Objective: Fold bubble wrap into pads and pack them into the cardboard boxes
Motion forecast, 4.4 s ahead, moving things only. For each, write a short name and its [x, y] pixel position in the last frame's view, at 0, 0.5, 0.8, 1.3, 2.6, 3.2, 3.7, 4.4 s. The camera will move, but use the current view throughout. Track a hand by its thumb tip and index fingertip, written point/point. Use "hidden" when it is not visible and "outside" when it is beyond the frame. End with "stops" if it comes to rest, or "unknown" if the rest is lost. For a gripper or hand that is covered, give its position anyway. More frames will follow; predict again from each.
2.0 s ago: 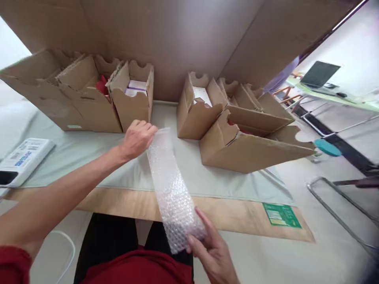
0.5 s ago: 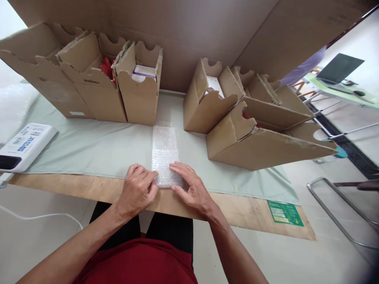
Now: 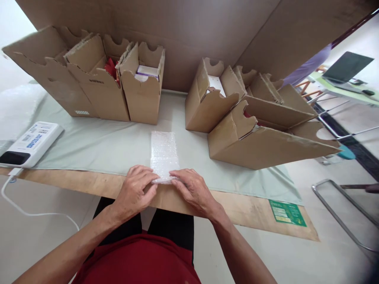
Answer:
bubble wrap sheet: [164, 158] [163, 155] [167, 162] [169, 159] outside [270, 125] [261, 125] [265, 124]
left hand: [153, 182]/[160, 181] [152, 168]/[155, 159] [155, 179]/[160, 169] [158, 161]/[155, 152] [264, 141]/[280, 113] [259, 141]/[263, 136] [258, 141]/[266, 135] [258, 141]/[271, 128]
right hand: [173, 180]/[166, 174] [172, 181]/[163, 174] [174, 174]/[164, 171] [175, 175]/[166, 167] outside [279, 116]/[271, 117] [273, 120]/[267, 125] [273, 119]/[250, 115]

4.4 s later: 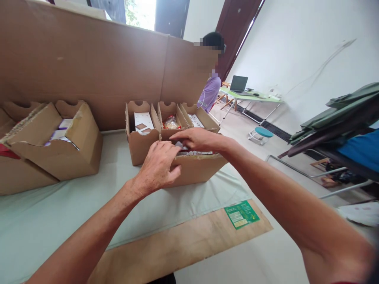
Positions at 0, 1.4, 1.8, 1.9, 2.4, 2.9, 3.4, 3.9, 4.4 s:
bubble wrap sheet: [181, 146] [178, 147] [133, 193] [116, 185] [104, 211] [56, 201] [77, 168] [97, 135] [98, 128]
cardboard box with red-and-white packet: [194, 161] [193, 159] [150, 208] [135, 195] [140, 216] [76, 199] [88, 171] [103, 141] [106, 135]
right hand: [184, 141]/[169, 141] [211, 170]/[211, 159] [183, 219]/[184, 209] [170, 211]/[172, 198] [171, 223]/[174, 210] [118, 169]/[118, 145] [137, 181]/[137, 170] [139, 188]/[135, 181] [136, 189]/[132, 186]

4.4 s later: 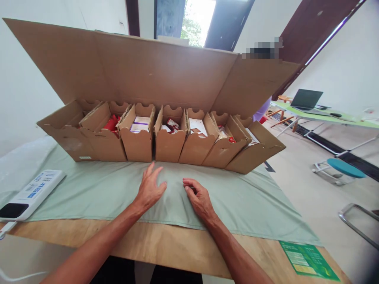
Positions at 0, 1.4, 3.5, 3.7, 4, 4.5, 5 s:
bubble wrap sheet: hidden hidden hidden [79, 222] [167, 229] [171, 212] [157, 210]
cardboard box with white-and-purple cartons: [138, 133] [184, 200] [229, 168] stops
left hand: [163, 181]/[163, 168] [126, 169]/[135, 172] unknown
right hand: [186, 187]/[181, 184] [252, 206]/[249, 186] unknown

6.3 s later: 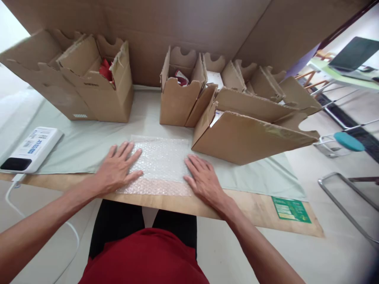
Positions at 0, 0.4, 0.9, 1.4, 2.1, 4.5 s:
bubble wrap sheet: [157, 166] [158, 168] [154, 178] [161, 171] [176, 180] [290, 139]
cardboard box with white-and-purple cartons: [249, 130] [249, 130] [249, 130] [249, 130] [249, 130] [276, 145]
left hand: [141, 170]/[140, 151] [147, 178]/[149, 161] [136, 198]/[144, 177] [135, 166]/[135, 159] [142, 164]/[138, 160] [224, 160]/[209, 127]
right hand: [185, 174]/[184, 161] [185, 196]/[176, 188] [195, 182]/[190, 184] [188, 167]/[188, 153] [206, 177]/[206, 168] [273, 173]/[271, 166]

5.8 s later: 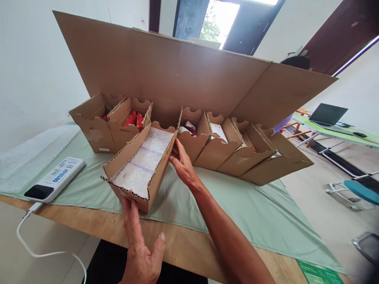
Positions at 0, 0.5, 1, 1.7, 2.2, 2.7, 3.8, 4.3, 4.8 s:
bubble wrap sheet: [144, 162] [157, 139] [167, 120] stops
cardboard box with white-and-purple cartons: [142, 170] [155, 147] [165, 133] stops
cardboard box with red packets: [130, 122] [130, 122] [130, 122] [130, 122] [142, 166] [172, 192] [226, 170] stops
left hand: [158, 228]/[131, 201] [170, 193]/[152, 170] [175, 167]/[160, 147] [117, 157]/[107, 151] [78, 160]/[93, 155] unknown
right hand: [168, 155]/[172, 135] [167, 181]/[164, 170] [166, 181]/[164, 172] [140, 141]/[139, 123] [174, 177]/[167, 178] [224, 251]/[217, 209] [227, 201]/[229, 202] unknown

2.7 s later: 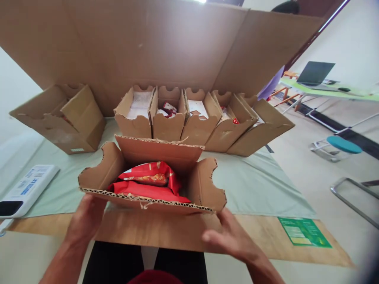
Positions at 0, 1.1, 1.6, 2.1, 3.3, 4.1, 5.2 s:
bubble wrap sheet: hidden outside outside outside [120, 203] [111, 203] [154, 227]
cardboard box with red packets: [153, 180] [210, 147] [210, 147] [210, 147] [226, 148] stops
right hand: [202, 227]/[198, 188] [213, 177]/[216, 177] unknown

